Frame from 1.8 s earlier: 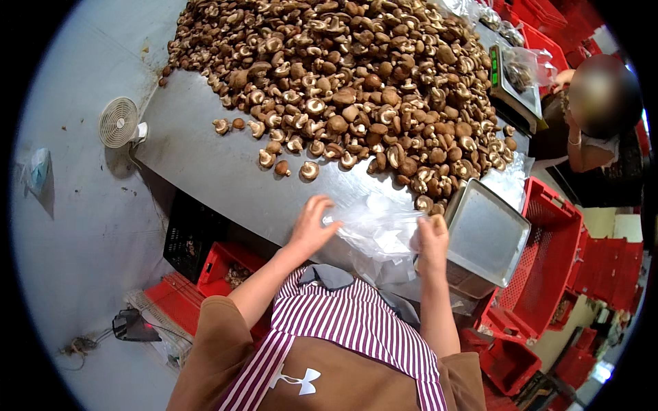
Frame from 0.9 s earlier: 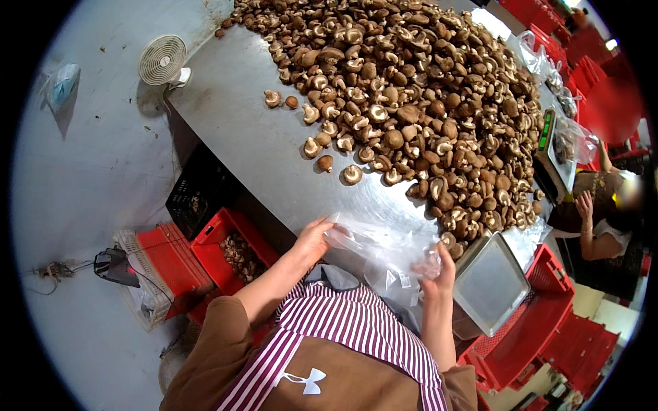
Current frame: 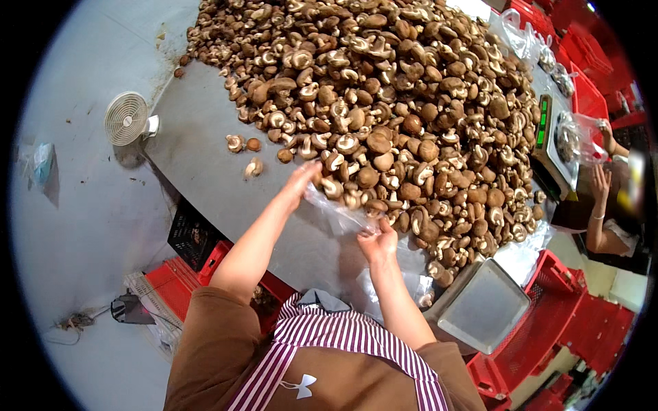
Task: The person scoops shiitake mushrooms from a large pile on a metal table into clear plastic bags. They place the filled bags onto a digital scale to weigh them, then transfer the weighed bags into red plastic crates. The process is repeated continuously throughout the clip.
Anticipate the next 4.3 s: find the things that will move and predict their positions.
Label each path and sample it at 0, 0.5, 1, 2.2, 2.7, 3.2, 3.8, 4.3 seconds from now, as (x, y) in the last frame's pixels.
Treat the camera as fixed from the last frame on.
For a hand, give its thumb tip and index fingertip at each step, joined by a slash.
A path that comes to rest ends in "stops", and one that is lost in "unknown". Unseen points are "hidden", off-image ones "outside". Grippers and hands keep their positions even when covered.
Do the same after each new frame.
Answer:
clear plastic bag: (337, 216) (340, 223) (340, 230) (369, 282) (375, 283) (377, 283) (386, 284) (452, 299)
handful of shiitake mushrooms: (347, 193) (351, 196) (351, 203) (369, 285) (378, 297) (382, 295) (386, 299) (455, 316)
shiitake mushroom: hidden hidden hidden (333, 220) (331, 189) (352, 188) (399, 284) hidden
left hand: (323, 164)/(317, 163) (330, 159)/(330, 165) (337, 196)/(338, 182) (321, 267)/(330, 264) (339, 199)/(325, 175) (354, 200)/(349, 183) (396, 288)/(398, 278) (414, 327)/(456, 291)
right hand: (382, 220)/(377, 211) (386, 195)/(378, 194) (376, 197)/(375, 194) (433, 297)/(431, 286) (409, 293)/(404, 290) (412, 294)/(408, 290) (426, 292)/(423, 284) (505, 349)/(509, 344)

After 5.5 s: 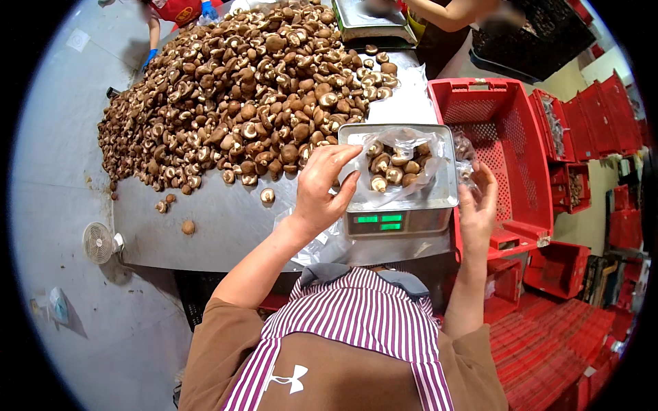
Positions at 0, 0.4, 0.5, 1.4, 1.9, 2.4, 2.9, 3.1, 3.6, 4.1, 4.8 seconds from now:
clear plastic bag: (399, 164) (399, 164) (399, 164) (399, 164) (399, 164) (399, 164) (399, 164) (392, 159) (396, 151) (389, 152) (394, 161)
handful of shiitake mushrooms: (397, 166) (397, 166) (397, 166) (397, 166) (397, 166) (397, 166) (397, 166) (390, 163) (396, 154) (389, 153) (395, 165)
shiitake mushroom: (267, 195) (267, 195) (267, 195) (246, 173) (348, 163) (381, 173) (359, 181) (359, 181) hidden hidden hidden
left hand: (353, 173)/(358, 149) (312, 202)/(312, 188) (274, 211)/(271, 201) (252, 173)/(248, 167) (337, 174)/(345, 154) (377, 176)/(388, 160) (324, 186)/(324, 178) (335, 192)/(336, 181) (360, 182)/(354, 173) (364, 162)/(359, 167) (307, 227)/(306, 234)
right hand: (461, 186)/(480, 165) (449, 179)/(475, 151) (479, 173)/(489, 155) (393, 214)/(386, 206) (401, 221)/(396, 212) (427, 244)/(423, 236) (426, 198)/(430, 186) (410, 185)/(419, 176) (387, 160)/(394, 159) (398, 169)/(406, 164) (339, 256)/(342, 253)

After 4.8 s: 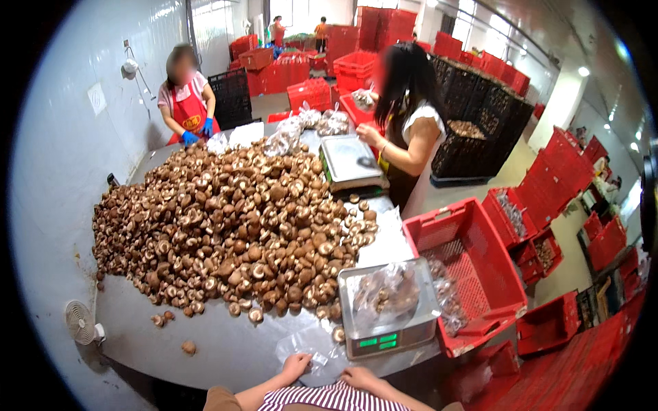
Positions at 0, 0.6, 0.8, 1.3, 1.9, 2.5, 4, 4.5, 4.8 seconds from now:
left hand: (310, 354)/(308, 360) (315, 356)/(314, 365) (315, 357)/(314, 366) (315, 356)/(315, 366) (312, 357)/(311, 368) (317, 343)/(316, 350) (382, 286)/(373, 287) (380, 291)/(375, 287) (386, 295)/(376, 289)
right hand: (341, 376)/(343, 374) (344, 370)/(348, 367) (344, 370)/(348, 367) (344, 371)/(349, 369) (343, 373)/(347, 370) (377, 356)/(377, 354) (419, 278)/(422, 279) (419, 285)/(423, 280) (420, 288)/(425, 282)

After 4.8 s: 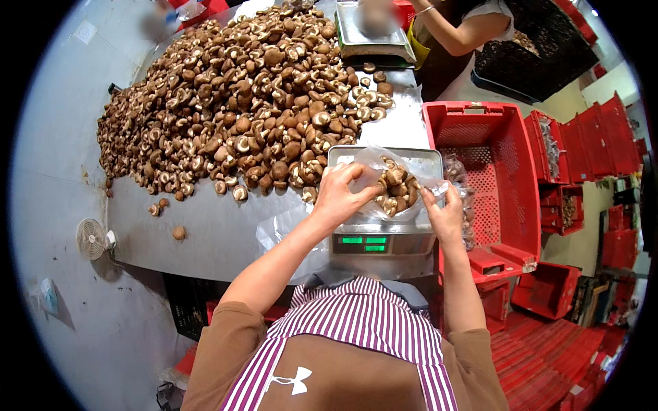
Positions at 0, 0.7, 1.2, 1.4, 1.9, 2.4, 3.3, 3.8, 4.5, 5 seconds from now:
clear plastic bag: (394, 187) (393, 185) (386, 184) (385, 189) (392, 188) (393, 181) (396, 186) (393, 190) (402, 189) (382, 200)
handful of shiitake mushrooms: (395, 189) (395, 184) (389, 186) (388, 189) (394, 191) (396, 181) (397, 188) (395, 192) (402, 188) (381, 208)
left hand: (375, 190)/(364, 179) (394, 215)/(393, 200) (399, 191)/(398, 178) (386, 197)/(388, 181) (380, 191)/(375, 188) (411, 197)/(394, 176) (392, 199)/(389, 184) (381, 202)/(379, 194) (386, 180)/(391, 178) (367, 190)/(368, 183)
right hand: (424, 193)/(433, 186) (419, 198)/(427, 191) (427, 190)/(431, 187) (429, 198)/(432, 192) (419, 196)/(439, 184) (437, 182)/(433, 179) (444, 180)/(440, 180) (436, 191)/(436, 186) (431, 192)/(421, 183) (404, 193)/(406, 188)

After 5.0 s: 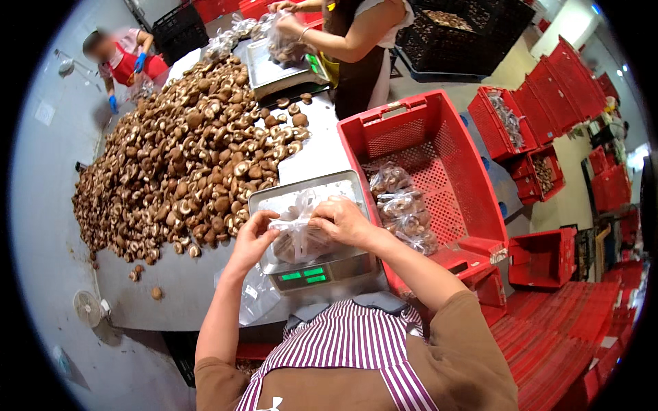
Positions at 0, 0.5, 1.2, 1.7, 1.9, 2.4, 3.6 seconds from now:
clear plastic bag: (299, 234) (290, 236) (313, 223) (382, 162) (380, 160) (381, 167) hidden
clear plastic bag: (252, 293) (252, 293) (252, 293) (252, 293) (252, 293) (252, 293) (241, 273)
handful of shiitake mushrooms: (299, 242) (290, 242) (309, 225) (381, 166) (380, 161) (381, 167) hidden
left hand: (278, 230)/(279, 223) (265, 219)/(272, 226) (345, 268)/(346, 256) (335, 256)/(338, 237) (318, 263)/(321, 247) (295, 269)/(295, 265) (230, 291)/(237, 293)
right hand: (312, 224)/(315, 219) (295, 212)/(286, 213) (317, 239)/(319, 220) (389, 145)/(389, 142) (397, 142)/(398, 139) (414, 167)/(412, 163) (246, 292)/(246, 288)

